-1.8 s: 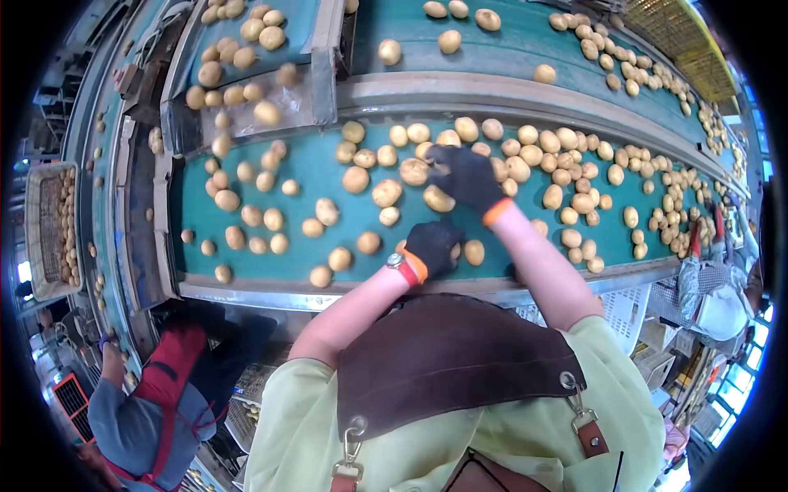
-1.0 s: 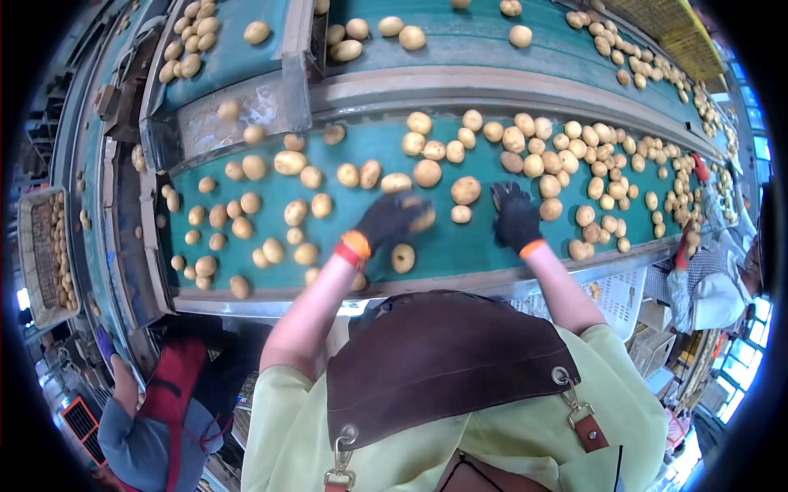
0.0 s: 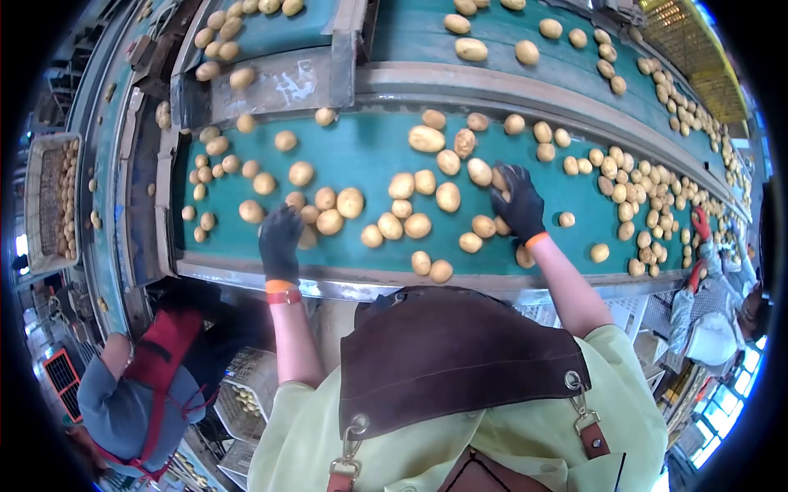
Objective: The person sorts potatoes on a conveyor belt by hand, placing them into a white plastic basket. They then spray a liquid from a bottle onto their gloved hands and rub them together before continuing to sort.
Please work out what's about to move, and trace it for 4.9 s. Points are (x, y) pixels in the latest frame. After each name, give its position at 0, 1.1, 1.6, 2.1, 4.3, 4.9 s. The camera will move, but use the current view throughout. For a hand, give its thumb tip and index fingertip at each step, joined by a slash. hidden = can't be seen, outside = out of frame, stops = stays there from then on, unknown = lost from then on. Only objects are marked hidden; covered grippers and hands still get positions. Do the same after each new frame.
small yellow potato: (305, 236) (281, 235) (283, 238) hidden hidden hidden
pair of yellow potatoes: hidden hidden (349, 232) (364, 63) hidden hidden
left hand: (283, 218)/(283, 205) (289, 242)/(284, 218) (285, 246)/(286, 228) (225, 213)/(218, 198) (186, 178)/(190, 161) (174, 223)/(168, 206)
right hand: (493, 193)/(502, 166) (402, 178)/(395, 166) (354, 251)/(343, 236) (371, 77)/(356, 72) (209, 157)/(218, 148) (177, 169)/(176, 158)

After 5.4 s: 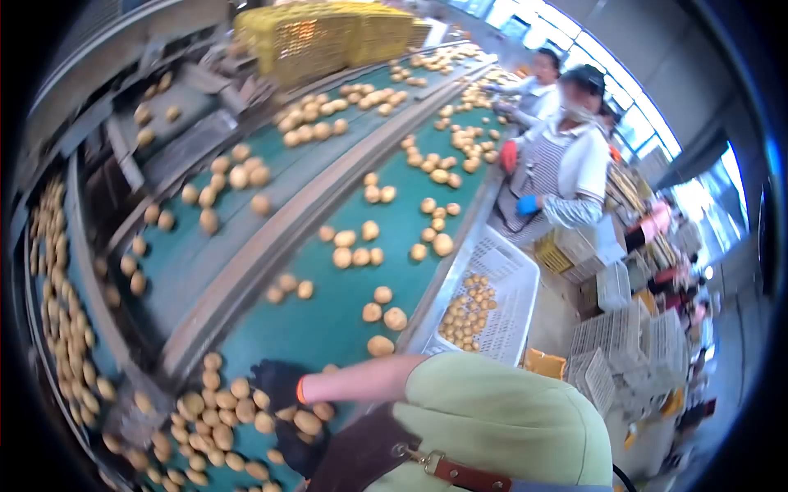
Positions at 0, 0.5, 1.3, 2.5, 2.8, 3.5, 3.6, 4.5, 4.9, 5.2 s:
pair of large potatoes: hidden hidden hidden (244, 337) (192, 326) hidden hidden hidden hidden hidden
round yellow potato: hidden hidden hidden hidden hidden (157, 334) (125, 302) hidden hidden hidden
oval yellow potato: hidden hidden hidden hidden hidden hidden hidden (145, 461) (123, 444) hidden
round brownish potato: hidden hidden hidden hidden hidden hidden hidden hidden (206, 458) (117, 431)
left hand: (315, 420)/(299, 408) (317, 392)/(309, 376) (209, 326)/(208, 307) (250, 386)/(243, 367) (221, 419)/(205, 403) (142, 397)/(141, 387) (177, 428)/(166, 412) (157, 473)/(144, 460) (117, 443)/(123, 440) outside/(179, 490)
right hand: (267, 405)/(247, 378) (359, 310)/(306, 340) (233, 243)/(226, 250) (245, 350)/(237, 324) (189, 332)/(183, 327) (178, 359)/(178, 355) (183, 368)/(182, 361) (181, 471)/(166, 458) (216, 469)/(203, 460) (137, 449)/(128, 432)

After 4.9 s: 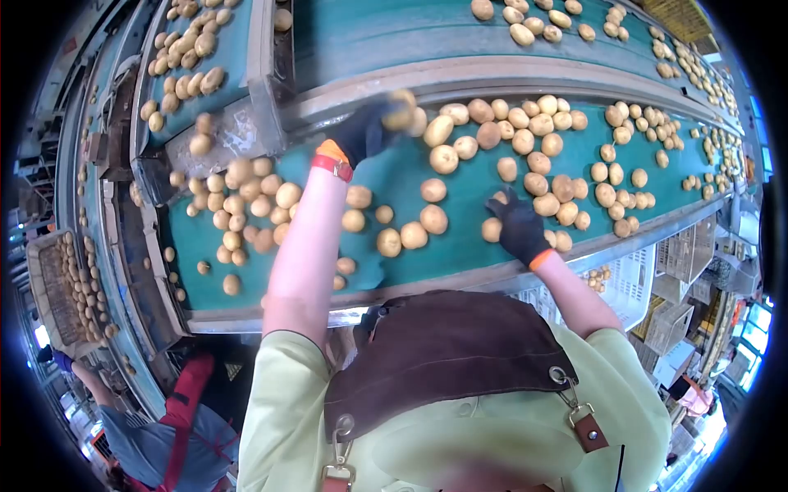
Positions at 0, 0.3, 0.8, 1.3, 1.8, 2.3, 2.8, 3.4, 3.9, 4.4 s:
round brownish potato: (499, 200) (451, 87) hidden hidden hidden hidden hidden hidden hidden hidden
oblong yellow potato: hidden hidden (337, 269) (204, 203) hidden hidden hidden hidden hidden hidden
left hand: (393, 102)/(401, 108) (396, 230)/(405, 215) (344, 279)/(340, 255) (199, 206)/(207, 193) (218, 161)/(230, 151) (216, 254)/(226, 251) (220, 275)/(226, 270) (207, 238)/(215, 215) (223, 250)/(225, 234) (219, 268)/(218, 257)
right hand: (498, 219)/(492, 201) (486, 126)/(473, 101) (441, 241)/(436, 220) (343, 52)/(345, 57) (270, 173)/(267, 161) (246, 161)/(246, 147) (245, 193)/(243, 183) (278, 158)/(276, 161) (430, 189)/(446, 184) (520, 127)/(528, 119)

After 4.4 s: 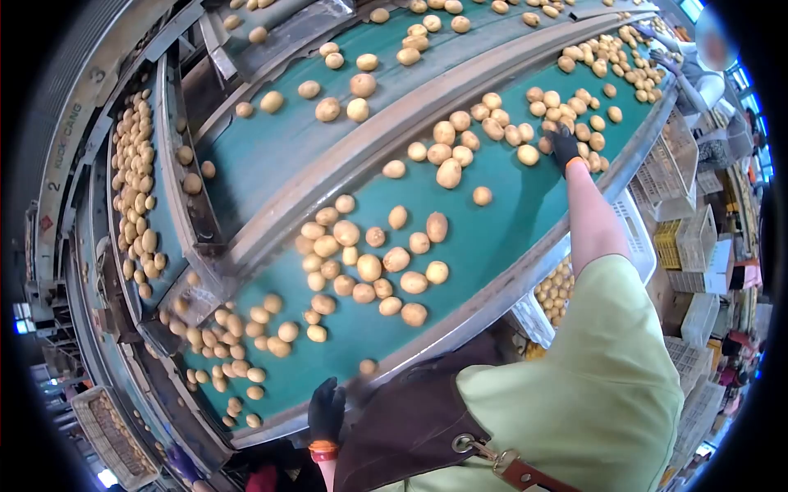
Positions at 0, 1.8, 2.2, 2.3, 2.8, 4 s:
handful of brownish potatoes: hidden (513, 207) (555, 435) hidden hidden hidden
left hand: (342, 393)/(334, 382) (327, 313)/(334, 295) (357, 335)/(366, 314) (338, 346)/(344, 324) (290, 384)/(274, 356) (239, 339)/(223, 311)
right hand: (552, 129)/(550, 120) (502, 221)/(486, 175) (558, 431)/(556, 415) (540, 446)/(542, 440) (410, 263)/(439, 231) (199, 205)/(204, 201)

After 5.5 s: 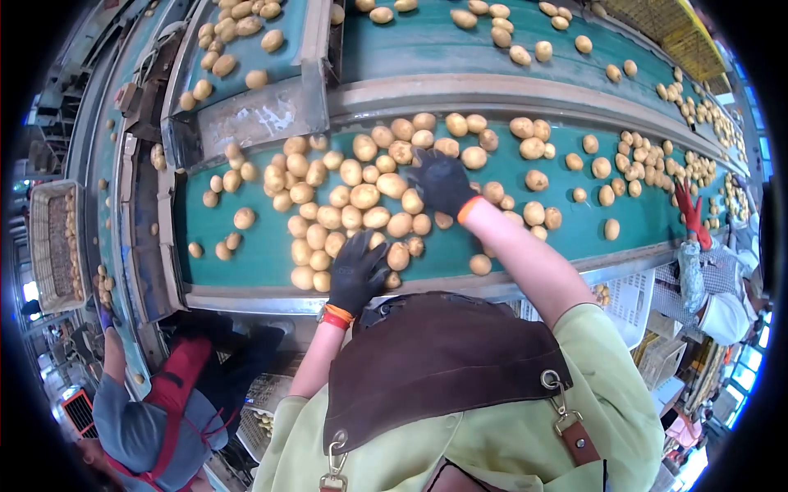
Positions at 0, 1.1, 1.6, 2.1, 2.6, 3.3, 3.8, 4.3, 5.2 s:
pair of tan potatoes: hidden (375, 212) (335, 57) hidden hidden hidden hidden hidden hidden
tan potato: hidden hidden hidden hidden (225, 197) (216, 105) hidden hidden hidden
yellow potato: hidden hidden hidden (203, 217) (203, 200) hidden hidden hidden hidden
left hand: (383, 270)/(380, 244) (354, 209)/(352, 198) (245, 237)/(249, 228) (207, 221)/(198, 208) (209, 202)/(200, 187) (211, 225)/(211, 204) (145, 181)/(155, 161) (158, 264)/(150, 249) (138, 248)/(138, 239)
right hand: (414, 178)/(410, 166) (362, 211)/(363, 191) (347, 109)/(338, 101) (255, 214)/(257, 200) (225, 217)/(221, 198) (216, 159)/(224, 159) (191, 151)/(187, 150) (165, 236)/(166, 220) (149, 249)/(153, 245)

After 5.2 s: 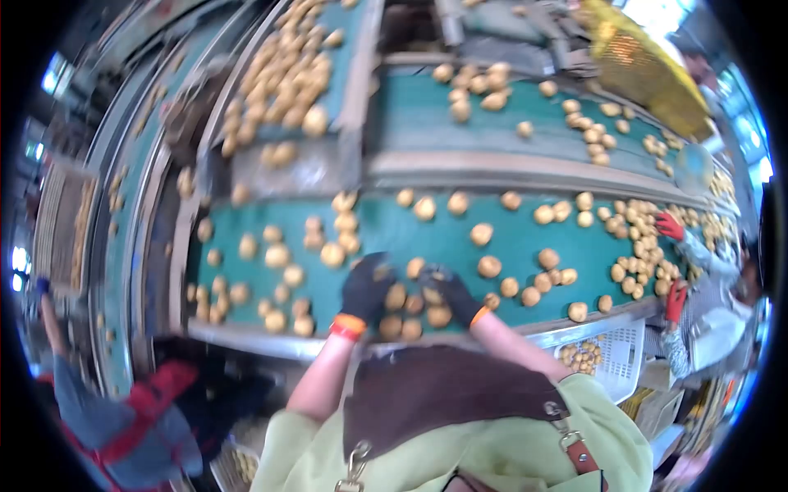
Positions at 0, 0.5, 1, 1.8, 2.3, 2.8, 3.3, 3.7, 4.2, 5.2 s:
pair of yellow potatoes: hidden (418, 278) (439, 149) hidden hidden hidden hidden hidden hidden hidden
left hand: (390, 275)/(384, 258) (357, 264)/(349, 251) (398, 263)/(403, 241) (446, 287)/(457, 263) (404, 258)/(413, 226) (399, 301)/(410, 270) (311, 306)/(312, 269) (278, 296)/(270, 274) (360, 277)/(377, 251) (353, 197)/(370, 183)
right hand: (425, 280)/(421, 274) (416, 270)/(394, 271) (452, 167)/(435, 161) (508, 230)/(526, 220) (570, 197)/(582, 198) (524, 227)/(519, 216) (600, 273)/(606, 274) (550, 267)/(549, 266) (453, 203)/(470, 181) (403, 186)/(402, 179)

